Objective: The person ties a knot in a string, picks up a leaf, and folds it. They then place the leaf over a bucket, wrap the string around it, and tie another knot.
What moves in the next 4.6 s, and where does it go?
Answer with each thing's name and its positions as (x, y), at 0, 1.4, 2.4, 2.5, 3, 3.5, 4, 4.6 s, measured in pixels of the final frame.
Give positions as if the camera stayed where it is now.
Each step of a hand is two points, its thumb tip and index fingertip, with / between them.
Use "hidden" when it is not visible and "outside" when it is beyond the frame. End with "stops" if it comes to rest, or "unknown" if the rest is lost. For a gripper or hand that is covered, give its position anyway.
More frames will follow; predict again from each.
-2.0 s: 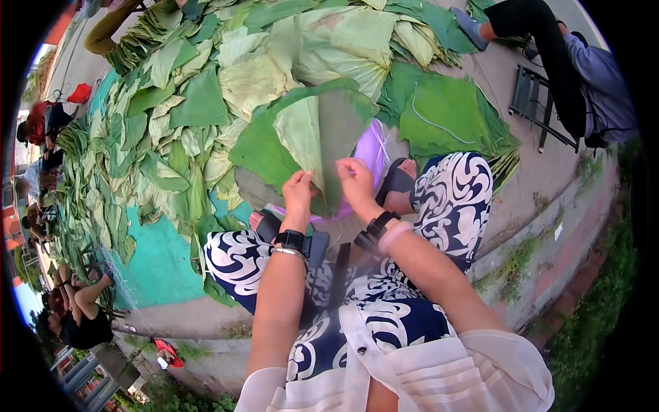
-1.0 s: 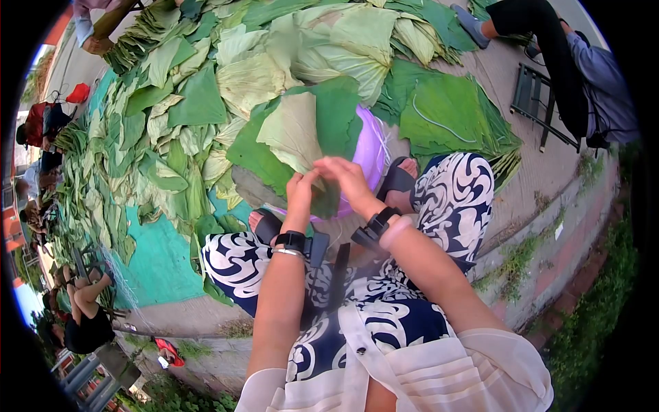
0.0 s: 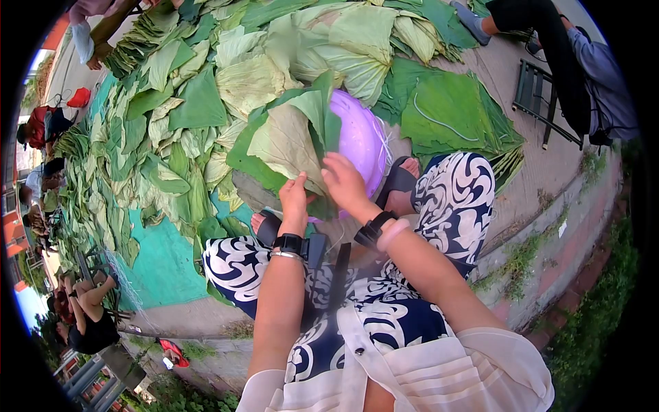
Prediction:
large bright green lotus leaf: (447, 112) (442, 112) (447, 60) (441, 48) (268, 94) (294, 145) (297, 150) (297, 150)
stack of folded lotus leaves: (286, 142) (256, 196) stops
left hand: (303, 172)/(307, 179) (264, 183)/(255, 164) (210, 265)/(191, 251) (207, 269)/(189, 256) (195, 293)/(182, 281) (187, 308)/(175, 296) (190, 312)/(176, 304) (194, 310)/(181, 301)
right hand: (326, 172)/(327, 160) (482, 148)/(486, 148) (494, 81)/(490, 83) (497, 78)/(493, 80) (358, 179)/(357, 173) (325, 202)/(325, 200) (328, 210)/(328, 206) (360, 191)/(358, 187)

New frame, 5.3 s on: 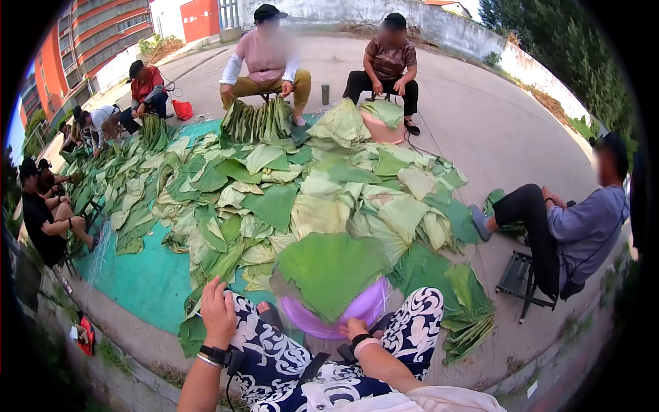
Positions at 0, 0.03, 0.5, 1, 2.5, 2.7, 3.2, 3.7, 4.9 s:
left hand: (228, 296)/(223, 286) (228, 295)/(224, 286) (229, 295)/(226, 286) (227, 295)/(224, 287) (228, 302)/(220, 294) (227, 302)/(220, 295) (230, 300)/(224, 292) (228, 301)/(222, 292) (266, 303)/(267, 293)
right hand: (348, 320)/(350, 319) (348, 320)/(349, 319) (339, 327)/(339, 331) (336, 329)/(334, 332) (319, 337)/(321, 339) stops

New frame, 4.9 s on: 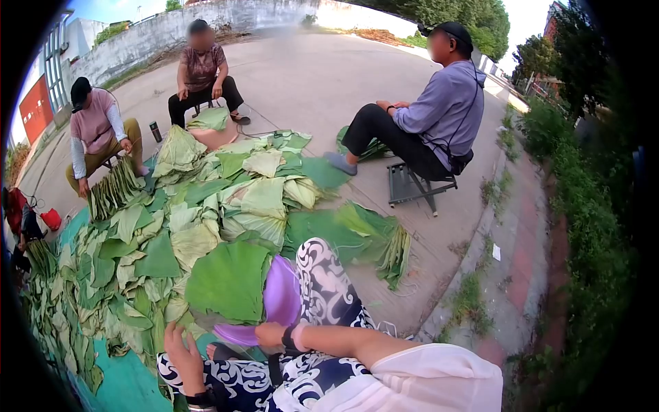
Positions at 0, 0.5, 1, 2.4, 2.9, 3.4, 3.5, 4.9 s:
white string: hidden (259, 331) (260, 334) (272, 329) (275, 331) (267, 326) (265, 326) (241, 325)
left hand: (187, 337)/(182, 329) (248, 340)/(254, 329) (251, 335)/(253, 337) (242, 327)/(244, 330) (243, 327)/(244, 330) (242, 327)/(243, 331) (242, 327)/(243, 330) (224, 312)/(230, 312)
right hand: (259, 341)/(264, 339) (257, 340)/(263, 341) (247, 332)/(252, 336) (276, 305)/(279, 305) (282, 325)/(284, 328) (263, 329)/(266, 328) (257, 328)/(261, 326) (224, 239)/(234, 239)

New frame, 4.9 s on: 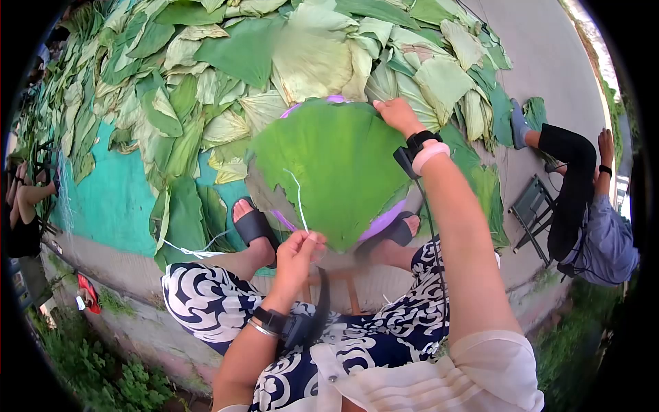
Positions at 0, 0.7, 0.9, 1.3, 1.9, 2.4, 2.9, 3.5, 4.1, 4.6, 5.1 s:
white string: (302, 206) (305, 202) (305, 201) (305, 201) (306, 201) (304, 200) (300, 179) (329, 159) (339, 162) (329, 165) (336, 183)
left hand: (315, 235)/(321, 238) (316, 232)/(322, 235) (317, 233)/(322, 236) (318, 232)/(322, 234) (316, 232)/(320, 235) (314, 226)/(320, 228) (312, 193)/(318, 193) (328, 186)/(330, 175) (336, 165)/(329, 157) (323, 173)/(317, 174) (349, 206)/(345, 199)
right hand: (376, 102)/(385, 111) (345, 98)/(348, 99) (341, 90)/(346, 93) (341, 99)/(349, 97) (341, 98)/(352, 97) (337, 80)/(336, 82) (331, 105)/(329, 103) (338, 158)/(338, 153) (343, 173)/(341, 170) (331, 177)/(335, 173) (340, 186)/(338, 185)

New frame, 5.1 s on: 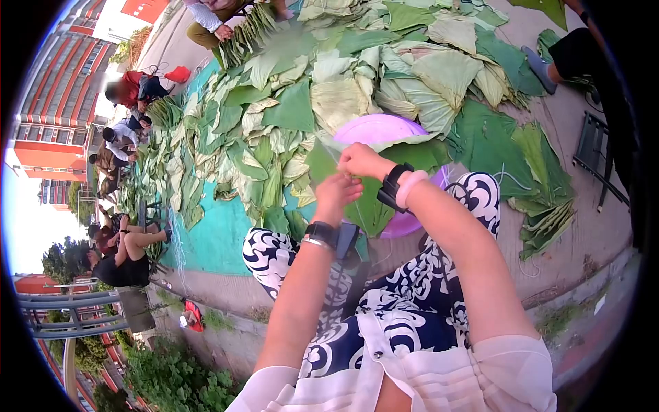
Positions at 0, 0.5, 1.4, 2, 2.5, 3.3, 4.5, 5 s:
white string: (338, 165) (342, 170) (342, 176) (342, 177) (345, 177) (342, 166) (354, 161) (351, 167)
left hand: (347, 176)/(350, 175) (344, 176)/(342, 186) (340, 178)/(347, 183) (338, 182)/(342, 185) (338, 187)/(338, 189) (332, 172)/(333, 177) (357, 172)/(355, 175) (352, 172)/(349, 172)
right hand: (342, 167)/(344, 168) (343, 171)/(345, 171) (343, 169)/(344, 168) (345, 169)/(347, 167) (350, 157)/(352, 156) (342, 165)/(344, 165) (351, 157)/(350, 161) (353, 153)/(349, 158)

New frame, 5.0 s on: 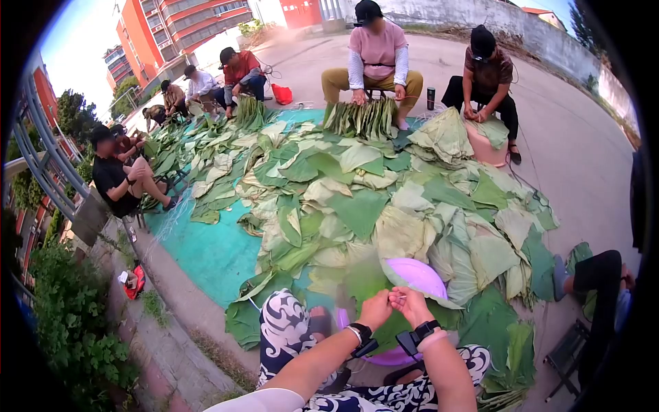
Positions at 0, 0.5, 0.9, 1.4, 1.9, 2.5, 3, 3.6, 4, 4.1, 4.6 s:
right hand: (401, 287)/(395, 289) (405, 282)/(400, 281) (401, 293)/(402, 280) (394, 297)/(397, 287) stops

